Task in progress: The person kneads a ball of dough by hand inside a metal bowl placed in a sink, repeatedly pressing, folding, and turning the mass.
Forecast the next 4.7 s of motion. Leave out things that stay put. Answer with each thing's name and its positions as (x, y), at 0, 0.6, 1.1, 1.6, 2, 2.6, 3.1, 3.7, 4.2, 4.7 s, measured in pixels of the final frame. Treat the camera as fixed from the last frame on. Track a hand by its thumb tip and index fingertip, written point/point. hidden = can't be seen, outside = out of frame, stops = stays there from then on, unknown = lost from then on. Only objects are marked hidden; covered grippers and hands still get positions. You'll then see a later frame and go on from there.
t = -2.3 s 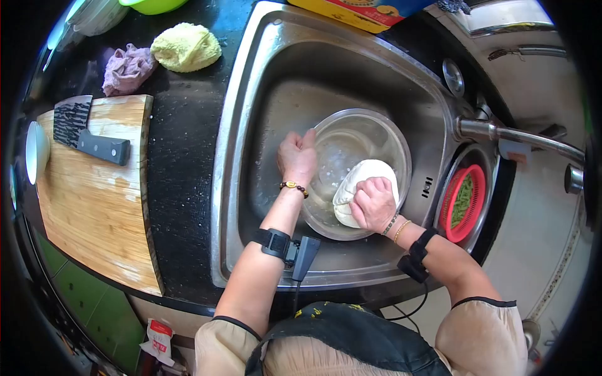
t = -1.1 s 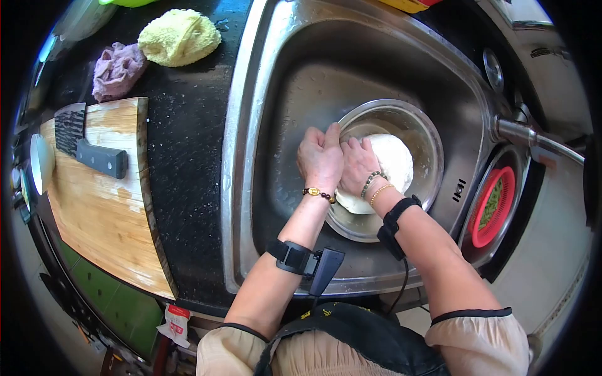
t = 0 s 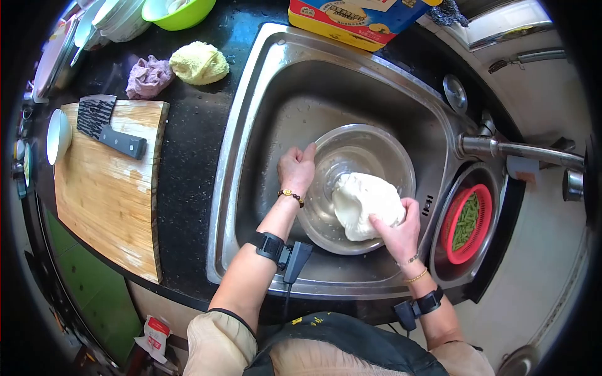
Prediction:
white dough ball: (365, 204) (332, 196) (338, 195) (343, 182) (340, 175) (347, 183) (359, 206) (348, 199) (350, 192) (353, 187)
round metal bowl: (355, 189) (351, 184) (348, 183) (350, 177) (349, 176) (357, 183) (355, 187) (351, 187) (354, 184) (357, 181)
right hand: (374, 217)/(400, 202) (320, 202)/(320, 181) (320, 198)/(317, 184) (329, 177)/(329, 165) (338, 156)/(338, 147) (317, 171)/(333, 149) (373, 234)/(386, 227) (342, 208)/(346, 201) (346, 191)/(349, 186) (350, 178)/(352, 176)

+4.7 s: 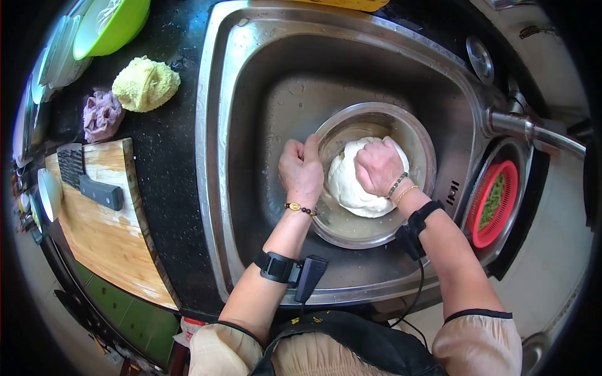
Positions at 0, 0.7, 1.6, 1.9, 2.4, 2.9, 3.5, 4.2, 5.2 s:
white dough ball: (366, 177) (363, 179) (366, 207) (357, 196) (356, 182) (355, 188) (374, 202) (365, 195) (365, 187)
round metal bowl: (371, 175) (369, 180) (363, 187) (360, 186) (359, 186) (366, 190) (365, 185) hidden (367, 183)
left hand: (313, 135)/(307, 158) (313, 134)/(306, 156) (319, 135)/(311, 152) (319, 135)/(309, 153) (319, 134)/(307, 154) (322, 135)/(312, 153) (319, 131)/(309, 146) unknown
right hand: (362, 166)/(365, 163) (318, 161)/(333, 149) (358, 206)/(372, 213) (332, 186)/(344, 186) (317, 164)/(318, 151) (367, 169)/(386, 154) (398, 225)/(415, 197) (362, 220)/(377, 213) (361, 204)/(361, 200)

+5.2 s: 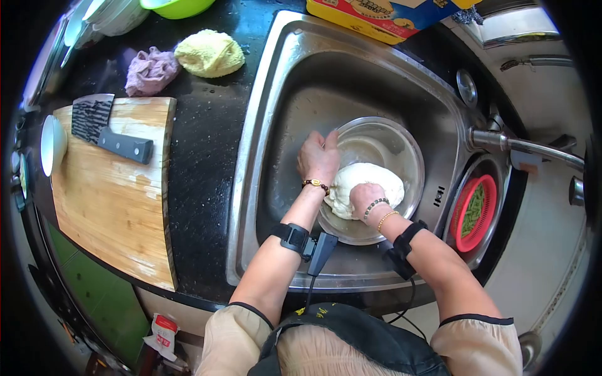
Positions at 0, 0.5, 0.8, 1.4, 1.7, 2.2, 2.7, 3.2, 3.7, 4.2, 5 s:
white dough ball: (363, 190) (367, 193) (370, 191) (380, 196) (371, 192) (369, 182) (372, 175) (374, 173) (376, 192) (374, 213) (372, 196)
right hand: (359, 204)/(359, 202) (329, 201)/(323, 187) (333, 211)/(331, 200) (381, 197)/(384, 175) (375, 198)/(372, 176) (363, 183)/(363, 161) (360, 163)/(361, 147) (354, 152)/(359, 136) (351, 171)/(363, 156) (369, 211)/(384, 198) (354, 207)/(352, 191)

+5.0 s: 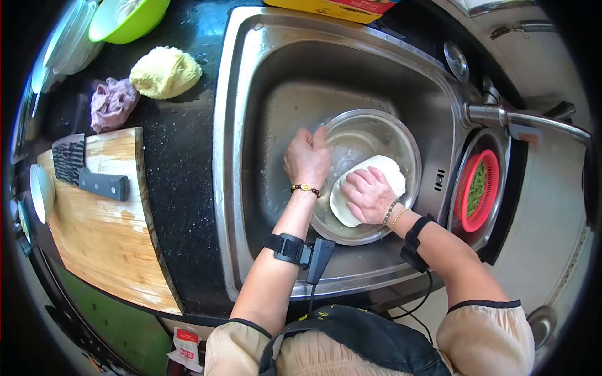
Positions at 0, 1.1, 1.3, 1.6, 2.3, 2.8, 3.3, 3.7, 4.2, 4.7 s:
white dough ball: (368, 190) (359, 173) (358, 174) (363, 169) (379, 194) (372, 199) (364, 190) (361, 185) (357, 175) (354, 180)
right hand: (350, 203)/(346, 187) (326, 150)/(334, 146) (321, 159)/(325, 152) (322, 183)/(322, 169) (359, 209)/(375, 202) (361, 228)/(368, 206) (339, 203)/(346, 197) (328, 191)/(336, 186) (316, 175)/(320, 165) (367, 143)/(374, 147)

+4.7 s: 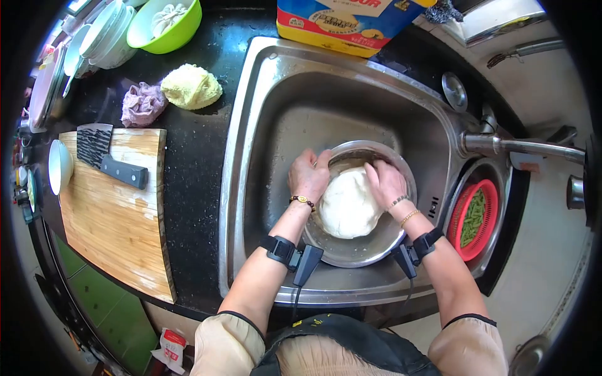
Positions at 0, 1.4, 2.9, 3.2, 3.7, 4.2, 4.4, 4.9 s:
white dough ball: (351, 202) (335, 228) (345, 201) (347, 204) (370, 225) (367, 223) (364, 223) (358, 211)
right hand: (366, 168)/(372, 172) (333, 232)/(333, 217) (344, 182)/(342, 177) (322, 195)/(321, 185) (356, 251)/(366, 243) (367, 229)/(363, 219) (358, 239)/(363, 224) (340, 231)/(338, 216)

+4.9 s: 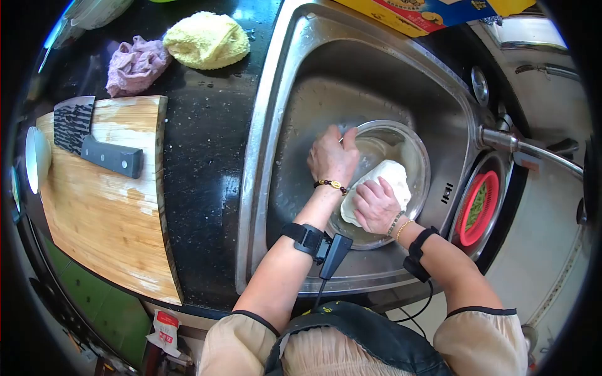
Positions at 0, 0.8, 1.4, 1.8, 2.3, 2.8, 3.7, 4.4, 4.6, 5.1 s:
white dough ball: (376, 193) (372, 180) (368, 184) (365, 188) (361, 204) (366, 206) (370, 194) (400, 202) (402, 206) (389, 199)
right hand: (357, 213)/(356, 198) (330, 178)/(332, 169) (389, 156)/(397, 146) (382, 171)/(398, 169) (359, 233)/(379, 226) (362, 236)/(370, 230) (386, 212)/(388, 209) (363, 234)/(377, 227) (392, 214)/(403, 216) (383, 207)/(386, 186)

